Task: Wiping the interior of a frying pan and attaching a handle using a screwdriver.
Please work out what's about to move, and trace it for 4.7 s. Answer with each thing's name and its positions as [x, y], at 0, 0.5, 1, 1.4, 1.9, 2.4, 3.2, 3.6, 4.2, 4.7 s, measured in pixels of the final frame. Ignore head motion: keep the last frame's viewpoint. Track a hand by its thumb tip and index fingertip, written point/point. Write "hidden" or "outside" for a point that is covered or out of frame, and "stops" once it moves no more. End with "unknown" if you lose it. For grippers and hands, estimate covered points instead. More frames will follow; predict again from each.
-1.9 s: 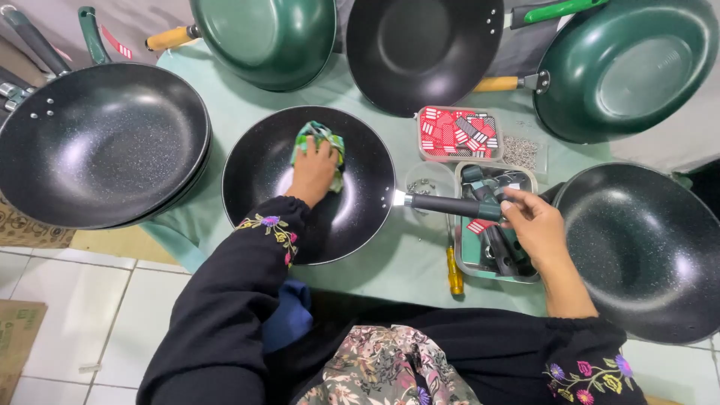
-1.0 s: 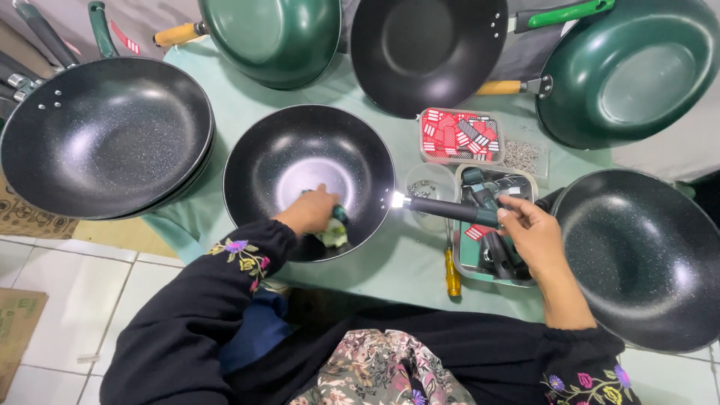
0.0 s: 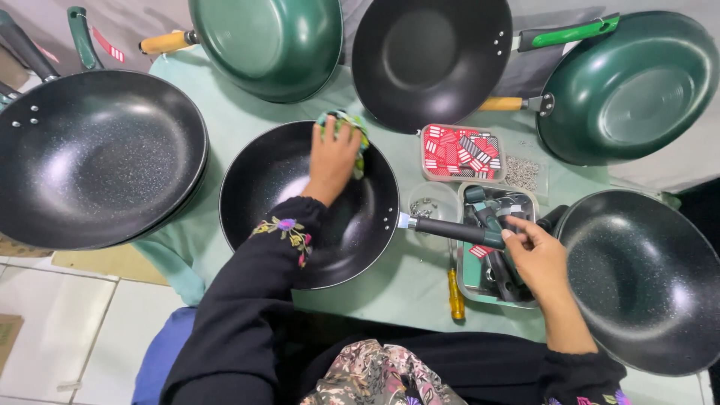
green patterned wiping cloth: [345, 134] [270, 138] [242, 167] [272, 246] [367, 246] [392, 190] [336, 127] [274, 129] [243, 157] [224, 197]
left hand: [351, 136]/[357, 133] [273, 136]/[277, 128] [247, 170]/[251, 168] [269, 233]/[266, 236] [358, 257]/[362, 242] [389, 205]/[401, 191] [343, 130]/[347, 127] [273, 128]/[277, 124] [243, 158]/[240, 148] [234, 203]/[234, 201]
right hand: [507, 235]/[509, 221] [488, 245]/[502, 229] stops

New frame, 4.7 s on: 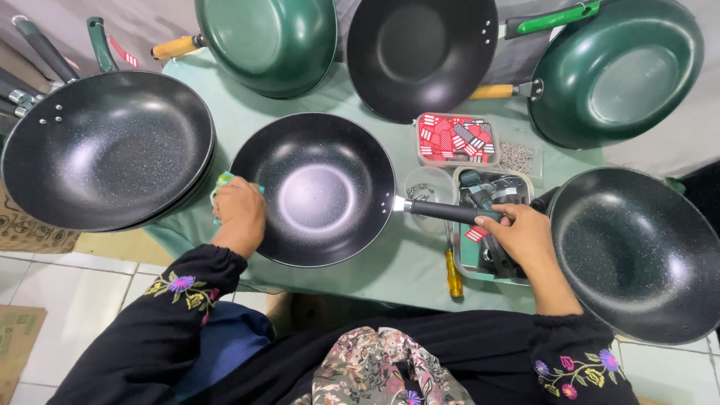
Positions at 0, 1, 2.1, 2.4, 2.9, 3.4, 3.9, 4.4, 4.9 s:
green patterned wiping cloth: [228, 189] [353, 188] [366, 219] [375, 209] [394, 191] [398, 199] [415, 199] [487, 211] [450, 200]
left hand: [238, 195]/[237, 193] [347, 204]/[361, 189] [361, 224]/[365, 211] [370, 222]/[375, 204] [388, 207]/[400, 196] [396, 220]/[400, 203] [412, 214]/[421, 204] [488, 227]/[497, 223] [451, 216]/[459, 206]
right hand: [480, 220]/[493, 210] [486, 220]/[495, 210] [493, 222]/[503, 203] [493, 221]/[502, 202] [494, 223]/[502, 204] [496, 221]/[502, 204] [509, 214]/[502, 204] stops

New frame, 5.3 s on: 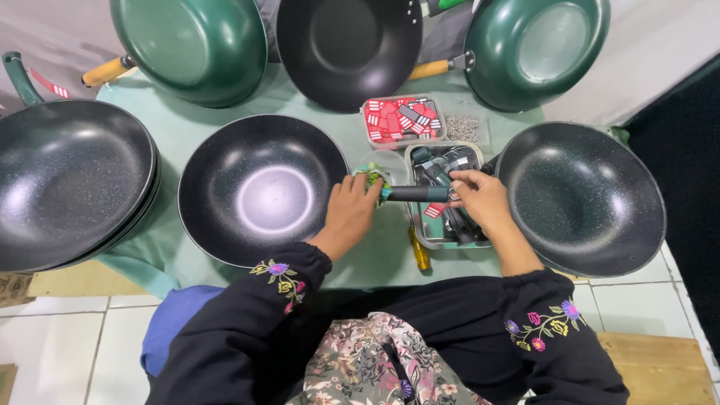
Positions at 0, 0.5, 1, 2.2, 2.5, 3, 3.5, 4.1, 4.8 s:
green wok with black speckled interior and dark handle: [266, 191] [266, 190] [266, 189] [266, 184] [262, 191] [269, 186] [283, 197] [289, 197] [289, 194]
green patterned wiping cloth: [372, 182] [438, 182] [387, 182] [270, 229] [260, 167] [295, 96] [303, 91] [284, 169] [242, 146]
left hand: [371, 193]/[379, 182] [435, 196]/[447, 190] [386, 192]/[395, 185] [258, 231]/[259, 229] [239, 175]/[243, 162] [290, 105]/[293, 98] [297, 100]/[291, 91] [305, 204]/[289, 167] [251, 154]/[242, 145]
right hand: [457, 185]/[452, 176] [459, 183]/[455, 175] [446, 190]/[452, 174] [441, 200]/[444, 180] [445, 192]/[449, 175] [439, 223]/[444, 217] [433, 222]/[435, 215] [432, 218]/[434, 208] [428, 222]/[432, 203]

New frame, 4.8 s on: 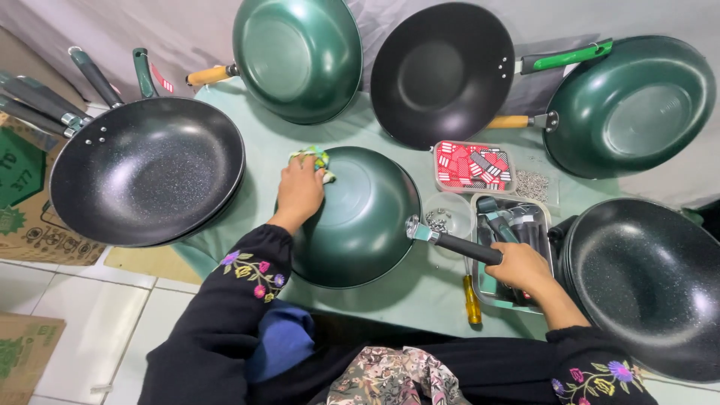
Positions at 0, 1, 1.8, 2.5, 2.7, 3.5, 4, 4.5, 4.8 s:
green patterned wiping cloth: [314, 163] [377, 179] [310, 208] [383, 170] [341, 160] [315, 212] [402, 188] [385, 158] [343, 154]
left hand: [321, 172]/[314, 162] [381, 196]/[382, 176] [332, 212]/[310, 207] [385, 180]/[388, 168] [346, 169]/[345, 155] [337, 222]/[318, 212] [405, 213]/[412, 197] [387, 162]/[388, 154] [347, 156]/[346, 146]

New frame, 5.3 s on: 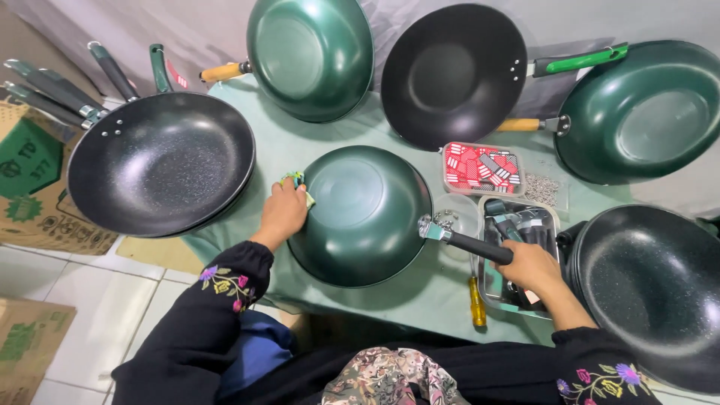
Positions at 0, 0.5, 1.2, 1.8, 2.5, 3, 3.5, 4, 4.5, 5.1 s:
green wok with black speckled interior and dark handle: [360, 216] [361, 213] [357, 209] [356, 212] [355, 213] [357, 208] stops
green patterned wiping cloth: [296, 187] [316, 217] [407, 187] [412, 155] [327, 151] [292, 183] [291, 235] [373, 244] [415, 184] [389, 136]
left hand: [301, 188]/[291, 184] [331, 238]/[322, 212] [420, 213]/[423, 201] [413, 155]/[409, 155] [329, 144]/[323, 142] [289, 181]/[283, 178] [301, 240]/[284, 231] [398, 275]/[387, 251] [431, 206]/[434, 195] [413, 152]/[410, 157]
right hand: [496, 268]/[497, 259] [496, 268]/[500, 259] [499, 261]/[500, 251] [505, 261]/[503, 251] [501, 259]/[503, 250] [500, 256]/[503, 246] stops

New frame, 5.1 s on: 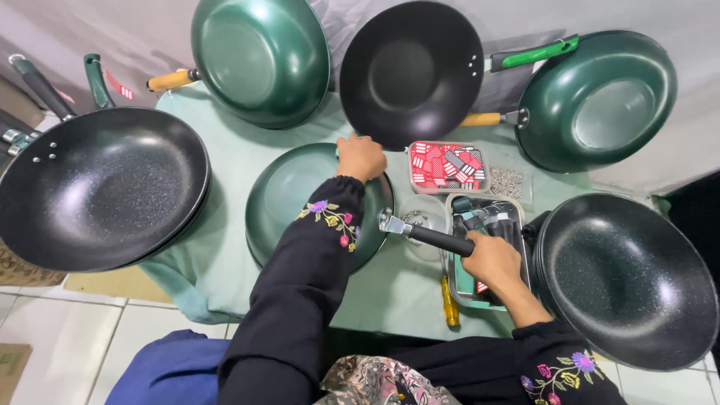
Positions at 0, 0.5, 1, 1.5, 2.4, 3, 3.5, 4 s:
green patterned wiping cloth: [351, 139] [303, 159] [254, 179] [238, 226] [349, 172] [265, 182] [306, 222] [362, 161]
left hand: [377, 155]/[375, 159] [320, 135]/[320, 139] [247, 175]/[250, 171] [248, 235]/[236, 226] [365, 193]/[364, 179] [278, 195]/[271, 182] [328, 243]/[319, 223] [378, 181]/[379, 171]

